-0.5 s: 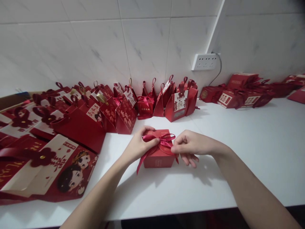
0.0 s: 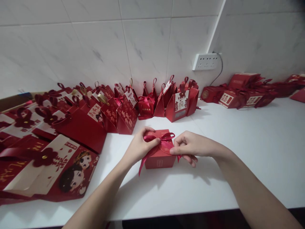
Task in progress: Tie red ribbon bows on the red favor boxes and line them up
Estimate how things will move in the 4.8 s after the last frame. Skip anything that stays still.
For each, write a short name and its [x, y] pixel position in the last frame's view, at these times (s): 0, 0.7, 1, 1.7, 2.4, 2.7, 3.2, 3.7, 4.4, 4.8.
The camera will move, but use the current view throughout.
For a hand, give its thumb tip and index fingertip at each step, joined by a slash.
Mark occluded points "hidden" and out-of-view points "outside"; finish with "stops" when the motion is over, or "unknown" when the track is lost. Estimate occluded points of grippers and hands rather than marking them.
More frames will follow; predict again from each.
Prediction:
left hand: [160, 139]/[154, 133] [160, 140]/[154, 134] [161, 139]/[154, 134] [162, 139]/[154, 134] [162, 139]/[152, 134] [162, 138]/[153, 134] [153, 138]/[150, 138] [154, 135]/[150, 135] [152, 130]/[147, 135] [152, 131]/[148, 135]
right hand: [166, 155]/[183, 154] [166, 158]/[180, 164] [168, 159]/[184, 163] [180, 160]/[197, 165] [146, 178]/[151, 195] [148, 184]/[157, 203] [172, 124]/[174, 129] [167, 134]/[168, 132] [167, 137]/[167, 134] [170, 140]/[167, 133]

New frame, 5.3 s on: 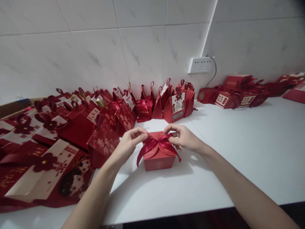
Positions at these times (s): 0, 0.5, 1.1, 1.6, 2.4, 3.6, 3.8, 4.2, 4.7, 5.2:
red favor box with ribbon bow: [159, 151] [157, 152] [156, 152] [155, 153] [155, 154] [158, 151] [158, 151] [157, 141] [155, 134] [155, 135]
left hand: [150, 135]/[147, 137] [152, 136]/[148, 136] [150, 134]/[144, 135] [146, 133]/[142, 139] [147, 140]/[135, 146] [148, 138]/[138, 148] [151, 139]/[142, 145] [146, 134]/[144, 138] [159, 152]/[162, 158] [158, 153]/[162, 157]
right hand: [169, 141]/[165, 136] [169, 143]/[165, 137] [168, 143]/[165, 139] [164, 132]/[175, 146] [165, 144]/[172, 154] [165, 150]/[161, 130] [163, 164]/[157, 128] [160, 155]/[155, 125] [158, 152]/[164, 127] [158, 152]/[163, 129]

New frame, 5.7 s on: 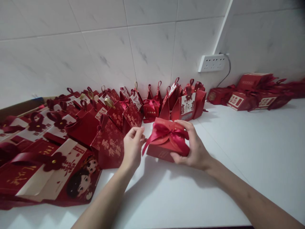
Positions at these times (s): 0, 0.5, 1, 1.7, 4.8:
red favor box with ribbon bow: [168, 140] [177, 131] [169, 138] [169, 136] hidden
left hand: [144, 128]/[142, 135] [149, 131]/[147, 137] [151, 133]/[149, 137] [153, 135]/[152, 132] [165, 138]/[157, 140]
right hand: [172, 151]/[177, 121] [184, 125]/[172, 127] [185, 128]/[172, 129] [168, 151]/[172, 134] outside

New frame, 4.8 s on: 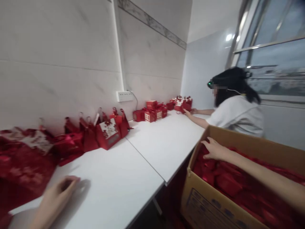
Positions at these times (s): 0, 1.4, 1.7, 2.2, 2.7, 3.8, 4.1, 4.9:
red favor box with ribbon and cord handles: [150, 116] [148, 118] [145, 120] [140, 123] [137, 127] [52, 219] [61, 208] [59, 216]
right hand: [201, 157]/[197, 143] [145, 117]/[149, 115] [146, 122]/[147, 119] [136, 127]/[142, 119] [136, 121]/[138, 124] [67, 214]/[66, 184] [78, 197]/[77, 174] [78, 210]/[100, 209]

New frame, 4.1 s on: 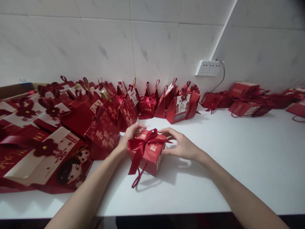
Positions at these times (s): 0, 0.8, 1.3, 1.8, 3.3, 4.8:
red favor box with ribbon and cord handles: [148, 151] [152, 160] [148, 160] [146, 162] outside [164, 157]
left hand: [140, 122]/[144, 128] [139, 141]/[130, 153] [129, 158]/[125, 171] [119, 145]/[118, 149] [122, 90]/[130, 76] [159, 142]/[158, 143]
right hand: [159, 153]/[158, 133] [165, 167]/[178, 179] [167, 154]/[168, 161] [161, 141]/[165, 152] unknown

